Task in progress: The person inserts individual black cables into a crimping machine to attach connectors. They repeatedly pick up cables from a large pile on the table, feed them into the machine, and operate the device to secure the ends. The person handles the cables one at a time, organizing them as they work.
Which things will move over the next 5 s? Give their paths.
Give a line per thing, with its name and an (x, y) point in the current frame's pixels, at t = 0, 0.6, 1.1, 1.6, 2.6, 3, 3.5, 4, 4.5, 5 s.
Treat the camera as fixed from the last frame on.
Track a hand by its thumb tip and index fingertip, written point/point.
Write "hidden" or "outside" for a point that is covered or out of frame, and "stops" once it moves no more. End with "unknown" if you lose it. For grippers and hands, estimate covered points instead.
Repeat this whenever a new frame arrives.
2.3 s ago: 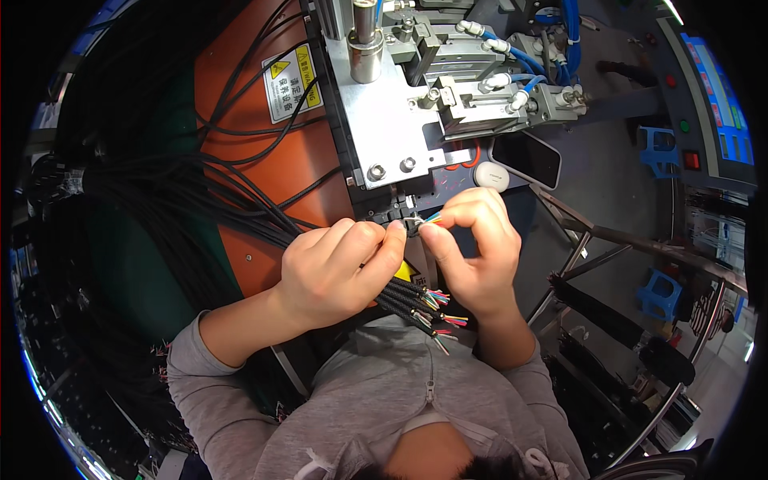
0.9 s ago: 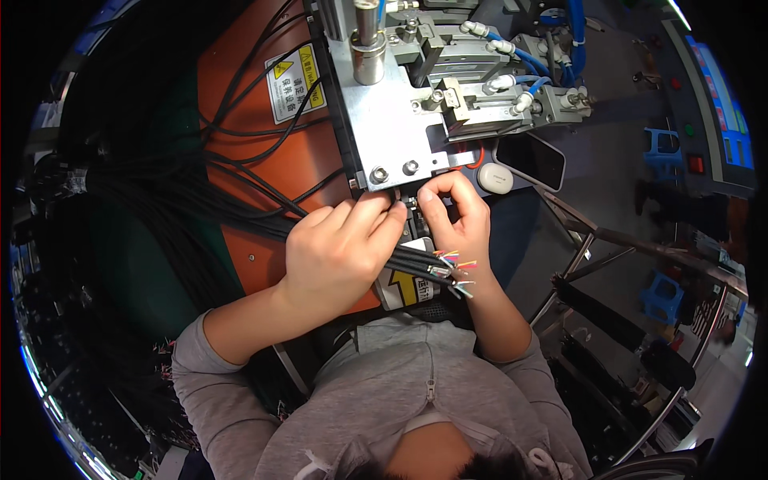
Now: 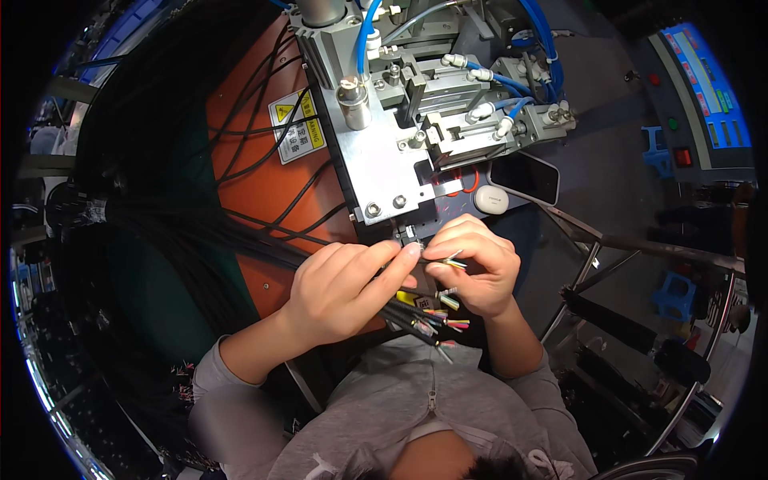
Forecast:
bunch of black cables: (264, 244) (268, 246) (275, 255) (276, 262) (270, 251) (267, 247) (270, 250) stops
single black cable: (430, 258) (410, 248) (421, 242) (412, 232) hidden hidden hidden hidden hidden hidden
single black cable: hidden hidden hidden hidden (417, 264) (414, 247) (406, 247) (411, 234) stops
left hand: (401, 280)/(408, 251) (395, 273)/(397, 256) (389, 267)/(412, 246) (378, 261)/(406, 236) (392, 268)/(400, 242) (394, 269)/(398, 246) (389, 263)/(392, 252) (388, 268)/(408, 242) (385, 262)/(400, 238) (373, 264)/(379, 245)
right hand: (422, 268)/(429, 252) (417, 248)/(426, 239) (435, 244)/(437, 240) (423, 232)/(430, 234) (425, 274)/(428, 257) (411, 253)/(420, 236) (412, 244)/(428, 240) (426, 231)/(429, 229) stops

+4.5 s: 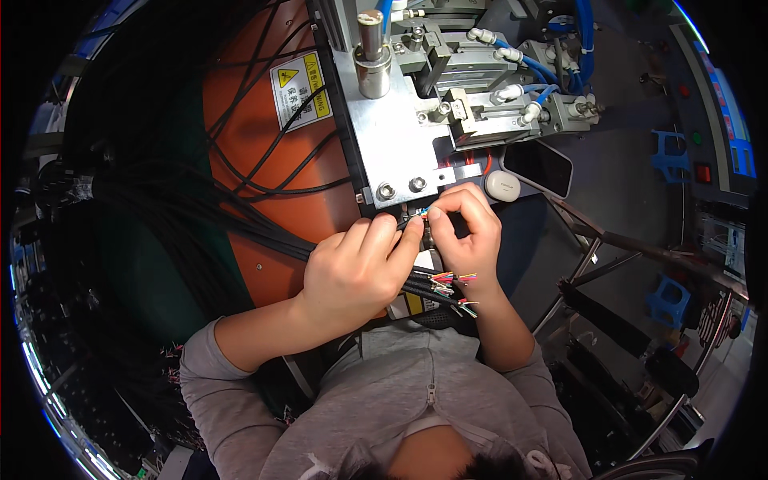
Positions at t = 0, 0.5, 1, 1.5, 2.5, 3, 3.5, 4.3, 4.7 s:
bunch of black cables: (269, 234) (268, 233) (264, 230) (263, 228) (268, 235) (267, 230) (264, 228) (257, 222) (258, 220)
single black cable: hidden hidden (437, 243) (421, 236) (418, 213) (419, 215) (416, 212) hidden hidden
left hand: (391, 245)/(409, 220) (377, 247)/(385, 226) (415, 261)/(425, 228) (412, 251)/(402, 242) (392, 247)/(419, 220) (395, 244)/(412, 221) (385, 245)/(394, 226) (391, 268)/(417, 240) (401, 254)/(404, 233)
right hand: (433, 209)/(436, 213) (431, 211)/(437, 206) (442, 251)/(450, 238) (419, 244)/(429, 233) (433, 213)/(439, 212) (434, 210)/(436, 213) (430, 207)/(438, 206) (428, 252)/(441, 244) (427, 251)/(443, 238)

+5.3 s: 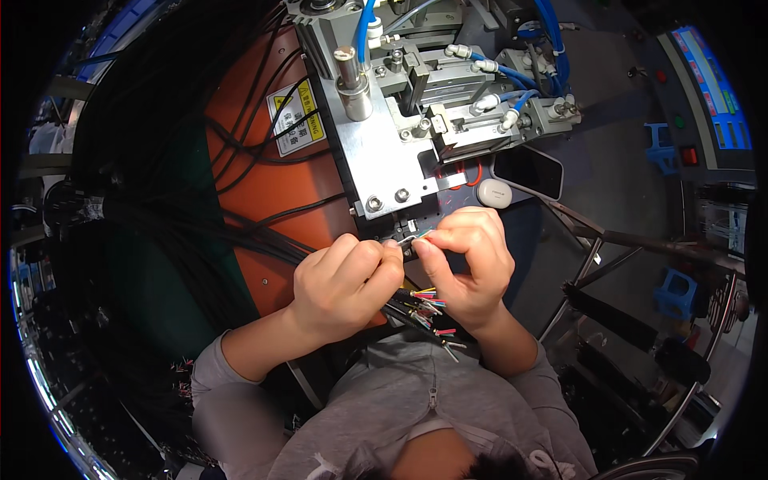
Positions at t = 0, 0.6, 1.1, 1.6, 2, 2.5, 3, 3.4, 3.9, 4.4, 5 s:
single black cable: (406, 241) (413, 224) (413, 225) hidden hidden hidden hidden hidden hidden hidden hidden
single black cable: hidden hidden hidden (405, 260) (415, 243) (405, 237) (419, 233) (411, 225) (408, 225) (404, 223) hidden
left hand: (387, 262)/(393, 247) (386, 257)/(410, 233) (389, 251)/(399, 230) (383, 258)/(393, 234) (397, 259)/(398, 240) (390, 257)/(389, 251) (392, 265)/(405, 240) (388, 261)/(401, 231) (383, 253)/(401, 229) (385, 252)/(399, 228) (393, 265)/(403, 235)
right hand: (418, 239)/(433, 234) (425, 224)/(431, 225) (424, 222)/(425, 225) (421, 268)/(420, 251) (413, 246)/(438, 229) (412, 236)/(429, 233) (430, 230)/(432, 225) (425, 223)/(431, 225) (421, 223)/(427, 225) (417, 218)/(422, 212) (425, 263)/(426, 252)

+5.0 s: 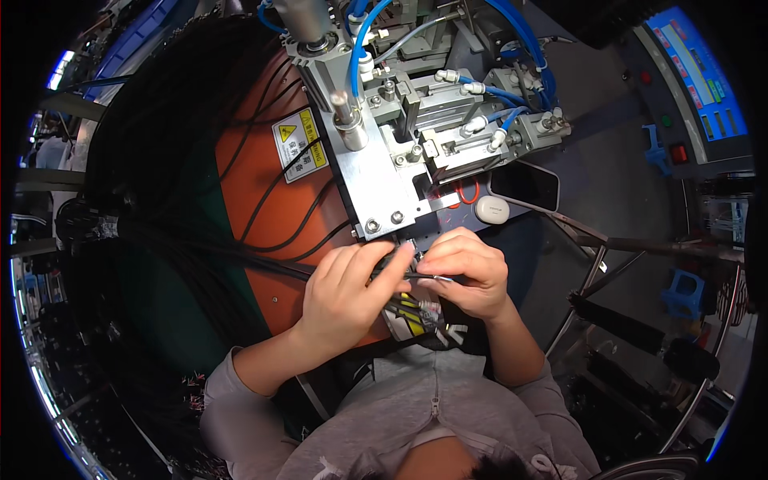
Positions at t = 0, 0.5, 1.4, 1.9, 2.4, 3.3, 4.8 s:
single black cable: (418, 276) (414, 265) (407, 257) (421, 255) (412, 246) (414, 244) hidden
right hand: (425, 280)/(424, 269) (411, 272)/(424, 253) (410, 258)/(424, 254) (431, 250)/(434, 246) (427, 241)/(430, 244) (593, 322)/(542, 289) (438, 282)/(428, 272)

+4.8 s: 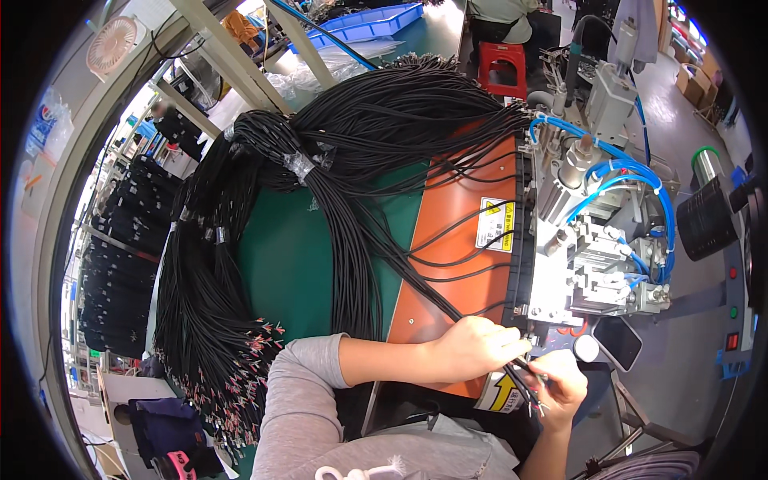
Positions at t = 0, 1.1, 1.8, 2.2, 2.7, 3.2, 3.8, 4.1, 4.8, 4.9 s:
bunch of black cables: (430, 294) (435, 298) (431, 306) (428, 313) (427, 302) (421, 313) (437, 302) (437, 300) (433, 307) (433, 308)
single black cable: (527, 365) (526, 351) (533, 349) (530, 341) (523, 333) hidden hidden hidden hidden hidden
left hand: (503, 360)/(523, 341) (511, 364)/(516, 352) (500, 361)/(528, 351) (500, 358)/(521, 340) (506, 347)/(518, 338) (490, 350)/(499, 338) (507, 363)/(526, 343) (512, 362)/(518, 349) (502, 361)/(525, 350) (502, 362)/(526, 350)
right hand: (529, 378)/(531, 365) (525, 354)/(538, 351) (541, 352)/(544, 351) (536, 345)/(540, 348) (535, 339)/(536, 342) (544, 344)/(547, 341) (532, 359)/(549, 348) (528, 351)/(535, 341) (541, 355)/(545, 354) (541, 352)/(546, 351)

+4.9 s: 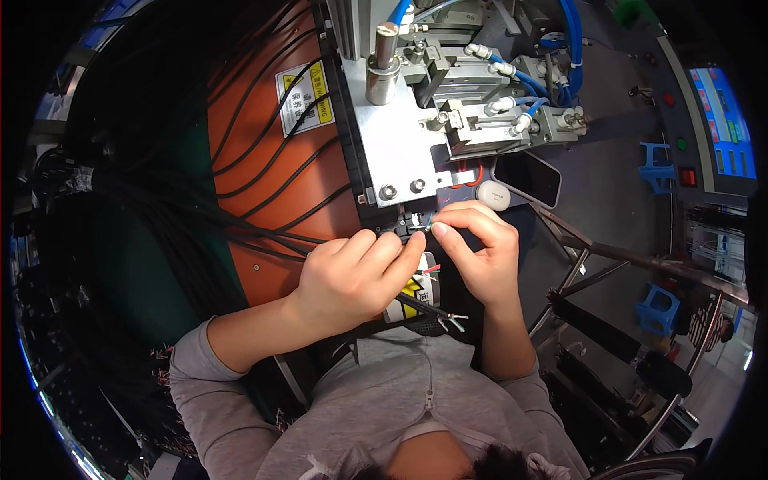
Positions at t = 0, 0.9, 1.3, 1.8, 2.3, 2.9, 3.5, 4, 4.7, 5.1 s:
bunch of black cables: (269, 241) (263, 237) (260, 234) (259, 223) (258, 220) (259, 225) (257, 228) (267, 239) stops
single black cable: (424, 227) (406, 217) hidden hidden hidden hidden hidden hidden hidden hidden
single black cable: hidden hidden hidden (410, 253) (409, 246) (418, 235) (413, 224) (414, 217) (410, 220) (397, 222)
left hand: (391, 261)/(414, 236) (386, 240)/(398, 224) (370, 247)/(377, 228) (391, 254)/(398, 237) (400, 257)/(397, 239) (398, 257)/(398, 235) (375, 250)/(397, 222) (384, 257)/(407, 227) (382, 248)/(400, 224) (369, 245)/(378, 227)
right hand: (437, 227)/(442, 224) (425, 212)/(429, 215) (413, 251)/(415, 234) (415, 258)/(427, 245) (406, 252)/(410, 233) (422, 242)/(432, 230) (422, 229)/(437, 226) (428, 219)/(433, 217) (422, 214)/(422, 210) (422, 210)/(428, 208)

